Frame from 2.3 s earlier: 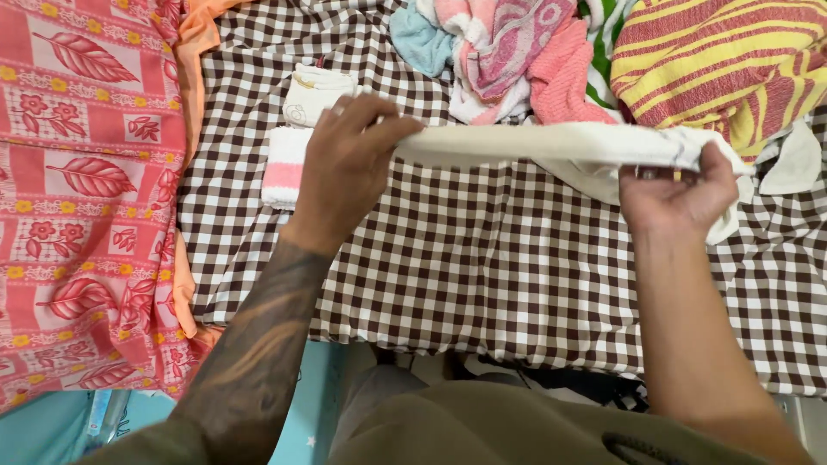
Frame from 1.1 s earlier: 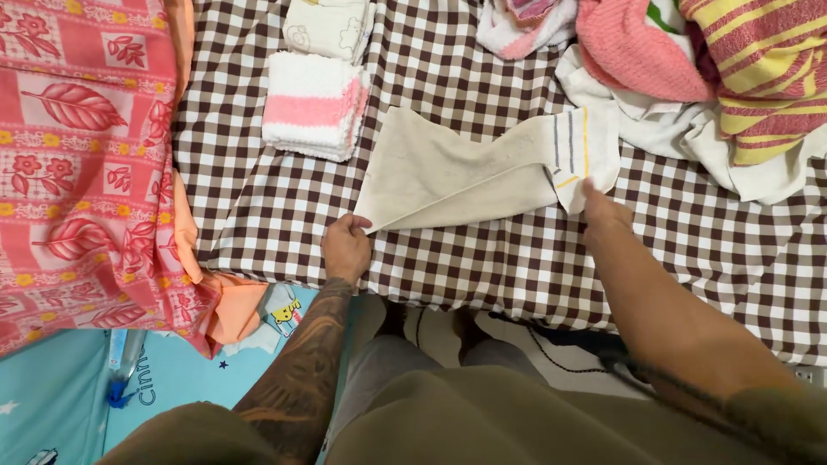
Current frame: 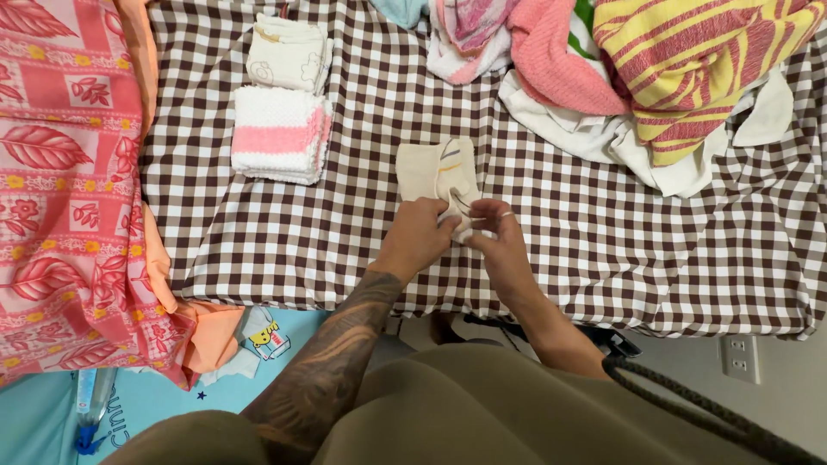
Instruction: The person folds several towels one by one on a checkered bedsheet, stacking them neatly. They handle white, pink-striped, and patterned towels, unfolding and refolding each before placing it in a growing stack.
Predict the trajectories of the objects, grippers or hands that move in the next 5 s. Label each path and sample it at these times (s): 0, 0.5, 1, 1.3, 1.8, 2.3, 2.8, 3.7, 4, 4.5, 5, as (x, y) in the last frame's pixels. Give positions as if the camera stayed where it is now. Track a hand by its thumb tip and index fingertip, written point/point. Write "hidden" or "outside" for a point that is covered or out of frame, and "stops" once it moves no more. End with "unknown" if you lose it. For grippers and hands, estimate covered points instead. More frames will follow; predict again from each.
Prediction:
small cream towel with thin stripes: (437, 178) (505, 195) (498, 175) (478, 170) (378, 96) (401, 141) (476, 47) (435, 164) (430, 170) (428, 177) (431, 186)
left hand: (461, 216)/(450, 216) (481, 160)/(500, 172) (491, 132)/(511, 157) (413, 89)/(434, 107) (386, 71)/(409, 86) (347, 69)/(371, 83) (357, 56)/(369, 70) (373, 137)/(377, 141) (381, 161)/(368, 171) (383, 181)/(376, 184) (387, 179)/(390, 182)
right hand: (467, 236)/(473, 206) (522, 216)/(546, 193) (513, 182)/(521, 171) (525, 184)/(540, 178) (466, 165)/(467, 155) (455, 150)/(455, 148) (602, 83)/(606, 66) (505, 137)/(505, 146) (481, 178)/(496, 182) (476, 195)/(478, 198) (491, 191)/(482, 192)

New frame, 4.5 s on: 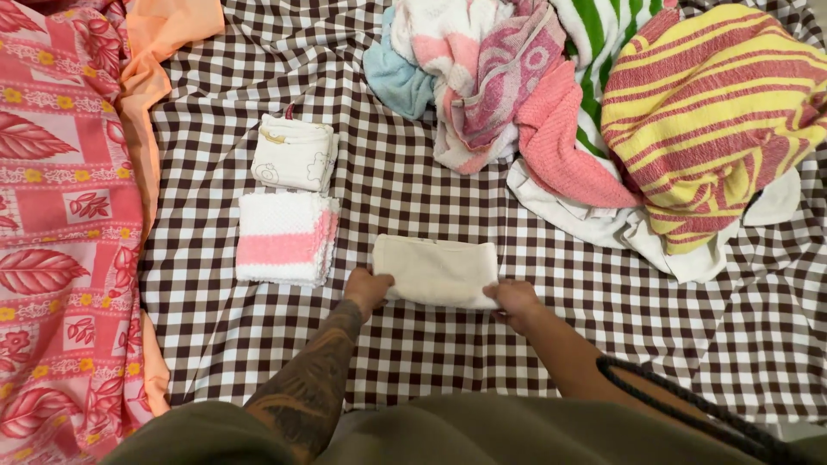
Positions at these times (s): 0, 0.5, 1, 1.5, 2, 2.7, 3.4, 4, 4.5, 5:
small cream towel with thin stripes: (435, 271) (442, 290) (436, 272) (431, 272) (430, 248) (281, 195) (283, 132) (293, 137) (277, 150) (267, 134)
folded white patterned towels: (295, 154) (295, 154) (295, 154) (295, 154) (295, 154) (295, 154) (295, 154) (295, 154) (295, 154) (272, 169)
left hand: (391, 279)/(384, 278) (399, 291)/(400, 286) (375, 284)/(382, 264) (401, 297)/(389, 250) (391, 269)/(384, 256) (252, 215)/(233, 180) (289, 149)/(261, 102) (307, 147)/(277, 103) (261, 156)/(216, 142) (251, 139)/(262, 158)
right hand: (486, 290)/(487, 291) (504, 296)/(493, 292) (511, 297)/(491, 269) (473, 256)/(451, 261) (455, 262)/(433, 252) (296, 208)/(305, 188) (291, 152)/(306, 129) (317, 151)/(336, 152) (349, 203)/(353, 207) (281, 143)/(292, 154)

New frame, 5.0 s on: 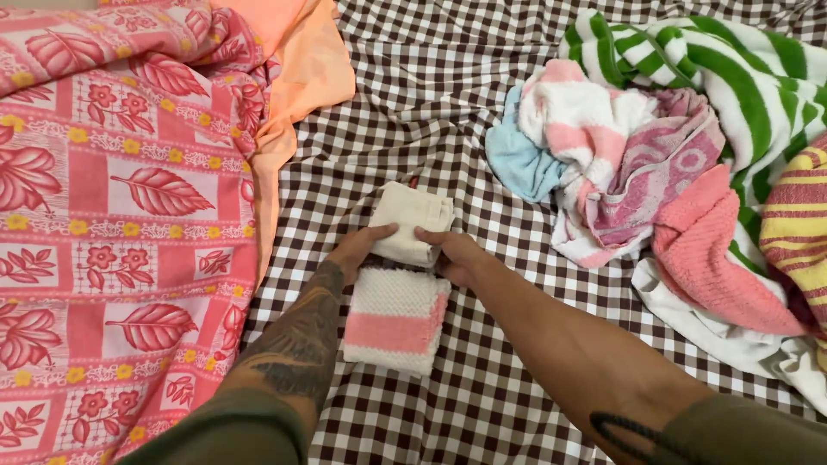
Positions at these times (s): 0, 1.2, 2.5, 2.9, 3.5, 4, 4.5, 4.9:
small cream towel with thin stripes: (411, 221) (394, 263) (420, 254) stops
folded white patterned towels: (408, 254) (395, 311) hidden (422, 296) stops
folded white towels with pink band: (395, 322) (414, 315) (426, 299) stops
large pink-and-white striped towel: (581, 133) (581, 133) (581, 133) (581, 133) (575, 148) (571, 152) (647, 405) (495, 396)
left hand: (395, 225)/(393, 236) (374, 267)/(390, 265) (487, 304)/(468, 255) (588, 437)/(577, 414) (537, 370)/(525, 359) (584, 330)/(555, 286) outside outside
right hand: (420, 229)/(421, 234) (414, 265)/(409, 261) (625, 320)/(612, 320) (712, 346)/(704, 334) (624, 268)/(610, 251) (629, 233)/(611, 214) outside outside

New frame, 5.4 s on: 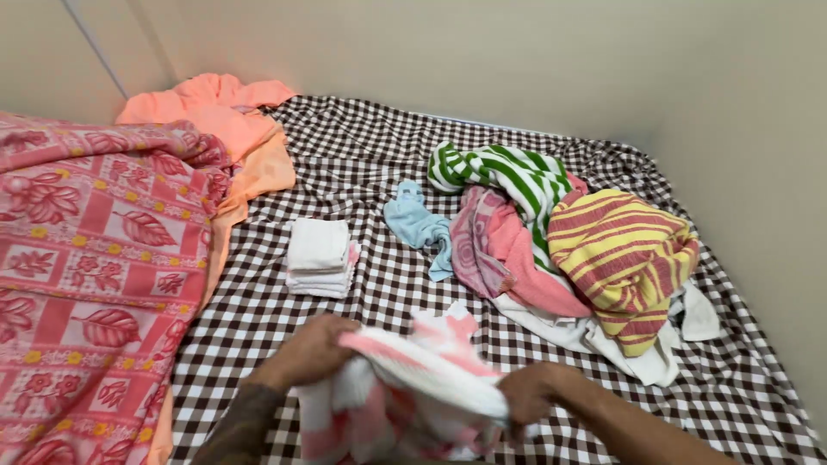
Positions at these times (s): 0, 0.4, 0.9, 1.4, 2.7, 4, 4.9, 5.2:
large pink-and-white striped towel: (407, 387) (436, 329) (450, 360) (444, 381) (445, 384) (422, 283) (451, 377) (508, 227)
left hand: (353, 351)/(361, 345) (323, 326)/(322, 291) (381, 346)/(388, 337) (452, 343)/(420, 255) (439, 350)/(471, 345) (265, 185)/(259, 178) (327, 398)/(326, 384) (379, 183)/(388, 164)
right hand: (517, 457)/(486, 447) (596, 292)/(603, 280) (577, 250)/(561, 265) (492, 376)/(472, 322) (529, 315)/(519, 296) (594, 326)/(597, 313) (578, 389)/(575, 396) (729, 182)/(695, 168)

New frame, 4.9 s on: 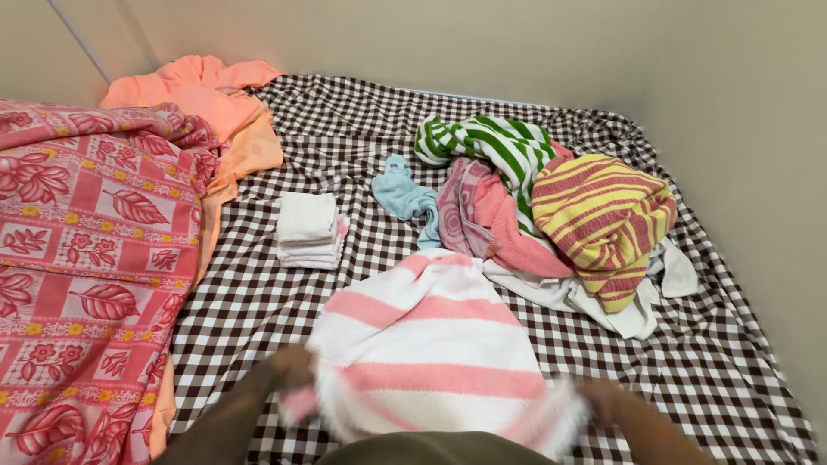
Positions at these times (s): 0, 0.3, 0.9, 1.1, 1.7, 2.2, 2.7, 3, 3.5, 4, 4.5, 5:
large pink-and-white striped towel: (433, 351) (475, 194) (431, 367) (465, 292) (426, 370) (465, 243) (424, 387) (431, 384) (430, 370) (469, 216) (418, 381) (429, 389)
left hand: (314, 378)/(314, 365) (350, 159)/(358, 139) (253, 425)/(272, 409) (308, 233)/(305, 219) outside (262, 278)/(266, 261) outside (272, 421)/(284, 398) (271, 440)/(283, 434) (185, 229)/(207, 223) outside (275, 342)/(279, 336)
right hand: (560, 361)/(558, 368) (692, 145)/(660, 133) (647, 454)/(647, 451) (689, 238)/(671, 230) (667, 462)/(662, 463) (752, 279)/(719, 276) (668, 441)/(658, 438) (662, 419)/(647, 409) (627, 464)/outside (697, 287)/(687, 274) outside (631, 354)/(629, 367)

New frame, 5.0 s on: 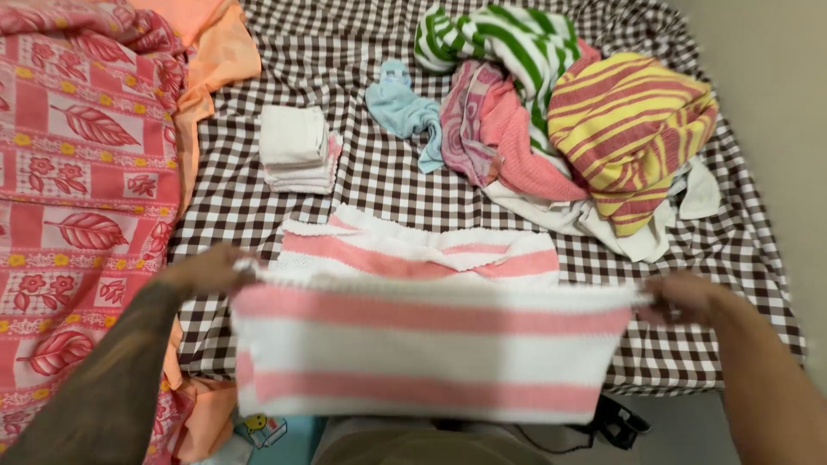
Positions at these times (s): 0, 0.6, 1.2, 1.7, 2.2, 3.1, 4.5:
large pink-and-white striped towel: (426, 323) (430, 295) (437, 296) (424, 292) (448, 219) (426, 276) (339, 288)
left hand: (260, 280)/(266, 271) (321, 243)/(325, 238) (354, 235)/(352, 223) (260, 230)/(258, 225) (176, 225)/(191, 203) (291, 317)/(268, 325) (284, 340)/(269, 344)
right hand: (644, 287)/(639, 299) (539, 247)/(538, 244) (531, 258)/(530, 255) (624, 277)/(630, 274) (741, 246)/(758, 235) (565, 316)/(581, 318) (396, 333)/(418, 328)

